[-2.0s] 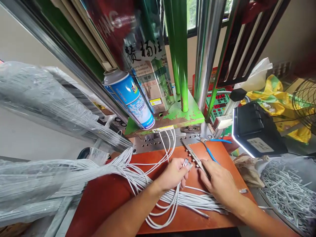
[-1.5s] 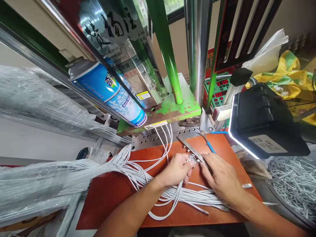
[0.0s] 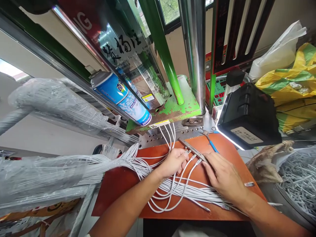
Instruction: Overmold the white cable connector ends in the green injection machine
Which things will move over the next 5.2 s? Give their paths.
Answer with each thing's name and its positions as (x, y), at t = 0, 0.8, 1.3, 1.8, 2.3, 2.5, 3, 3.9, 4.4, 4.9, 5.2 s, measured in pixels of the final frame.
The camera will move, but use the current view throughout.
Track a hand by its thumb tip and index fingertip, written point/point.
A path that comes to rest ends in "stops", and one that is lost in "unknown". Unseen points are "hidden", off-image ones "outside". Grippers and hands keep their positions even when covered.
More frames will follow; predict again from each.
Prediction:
metal connector holder bar: (194, 151) (191, 152) (191, 152) (187, 158) (184, 160) (186, 162) (185, 160) (188, 164) stops
metal connector holder bar: hidden hidden hidden hidden hidden hidden hidden hidden hidden (192, 143) (184, 148)
bunch of four white cables: (181, 181) (180, 179) (182, 179) (185, 189) (181, 193) (181, 190) stops
bunch of four white cables: (169, 136) (169, 136) (169, 136) (169, 136) (169, 136) (169, 136) (168, 136) (168, 134) (171, 151) (175, 181) (169, 182)
left hand: (190, 154)/(188, 161) (185, 149)/(184, 157) (184, 149)/(183, 158) (189, 166)/(185, 172) (195, 174)/(191, 178) (170, 152)/(169, 153) (170, 125)/(174, 130) (172, 127)/(175, 131) unknown
right hand: (205, 163)/(202, 162) (203, 165)/(202, 166) (204, 164)/(202, 164) (200, 167)/(199, 165) (199, 171)/(197, 167) (198, 170)/(195, 165) (199, 170)/(193, 162) unknown

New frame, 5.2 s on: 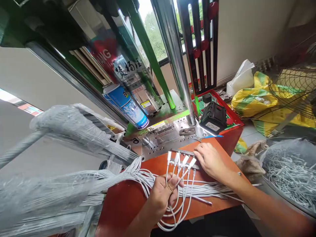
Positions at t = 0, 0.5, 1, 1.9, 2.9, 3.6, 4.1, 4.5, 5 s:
metal connector holder bar: (185, 165) (185, 165) (185, 165) (181, 147) hidden hidden hidden hidden hidden
metal connector holder bar: (183, 152) (191, 154) stops
bunch of four white cables: (185, 194) (185, 194) (186, 186) (188, 169) (173, 152) (171, 149) stops
left hand: (176, 177)/(181, 188) (167, 180)/(167, 186) (184, 185)/(186, 183) (190, 187)/(188, 179) (166, 137)/(165, 131) (162, 145)/(158, 133) (149, 217)/(148, 196) (139, 221)/(145, 196) (178, 196)/(174, 182)
right hand: (195, 151)/(195, 157) (209, 146)/(209, 157) (217, 171)/(211, 162) (191, 148)/(190, 148) unknown

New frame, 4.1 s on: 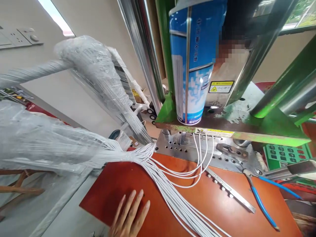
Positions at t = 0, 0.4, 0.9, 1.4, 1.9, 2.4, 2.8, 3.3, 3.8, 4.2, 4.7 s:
metal connector holder bar: (230, 190) (230, 190) (230, 190) (230, 190) (230, 190) (230, 190) (230, 190) (230, 190) (225, 187) (223, 185) (227, 184)
bunch of four white cables: hidden hidden hidden (206, 219) (207, 220) outside outside outside (203, 217) (202, 222) (198, 218)
left hand: (141, 225)/(150, 204) (130, 224)/(148, 206) outside/(190, 211) (202, 211)/(191, 213) (213, 236)/(204, 225) outside outside outside (234, 196)/(221, 198) (232, 198)/(219, 205) (219, 187)/(216, 196)

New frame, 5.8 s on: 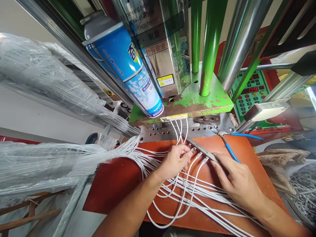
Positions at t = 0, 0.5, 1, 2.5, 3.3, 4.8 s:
metal connector holder bar: (203, 152) (202, 153) (204, 154) (202, 159) (199, 159) (195, 166)
bunch of four white cables: (181, 132) (181, 132) (181, 132) (181, 132) (181, 132) (174, 126)
bunch of four white cables: (186, 181) (185, 182) (187, 184) (185, 194) (185, 191) (185, 201)
left hand: (194, 153)/(192, 157) (195, 150)/(191, 158) (195, 152)/(191, 158) (192, 154)/(188, 158) (200, 161)/(192, 164) (176, 114)/(182, 119)
right hand: (213, 165)/(210, 158) (212, 167)/(208, 162) (213, 168)/(209, 162) (212, 170)/(208, 162) (212, 175)/(205, 167) (186, 101)/(189, 97)

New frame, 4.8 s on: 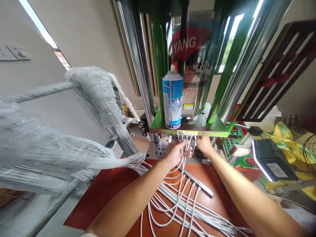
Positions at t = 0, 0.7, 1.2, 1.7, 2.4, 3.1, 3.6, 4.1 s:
metal connector holder bar: (198, 184) (198, 184) (198, 184) (198, 184) (198, 184) (190, 155) hidden hidden
bunch of four white cables: (185, 148) (184, 177) (189, 188) (195, 189) (155, 148) hidden hidden hidden
bunch of four white cables: (187, 204) (187, 204) (187, 204) (187, 204) (187, 204) (190, 173) (185, 160) (184, 167)
left hand: (189, 140)/(190, 144) (191, 175)/(194, 186) (199, 188)/(198, 202) (210, 198)/(197, 206) (159, 149)/(161, 150) (193, 199)/(187, 194) (191, 149)/(188, 147) (184, 148)/(185, 144)
right hand: (193, 133)/(194, 131) (205, 170)/(208, 176) (229, 167)/(213, 164) (257, 230)/(248, 204) (227, 197)/(219, 184) (204, 160)/(202, 159) unknown

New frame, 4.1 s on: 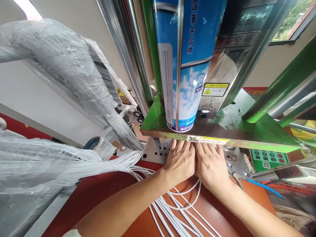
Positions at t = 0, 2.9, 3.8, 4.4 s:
metal connector holder bar: (215, 190) (215, 190) (226, 196) (232, 201)
bunch of four white cables: (194, 184) (196, 169) stops
left hand: (194, 154)/(196, 147) outside (237, 215)/(222, 208) (250, 229)/(233, 231)

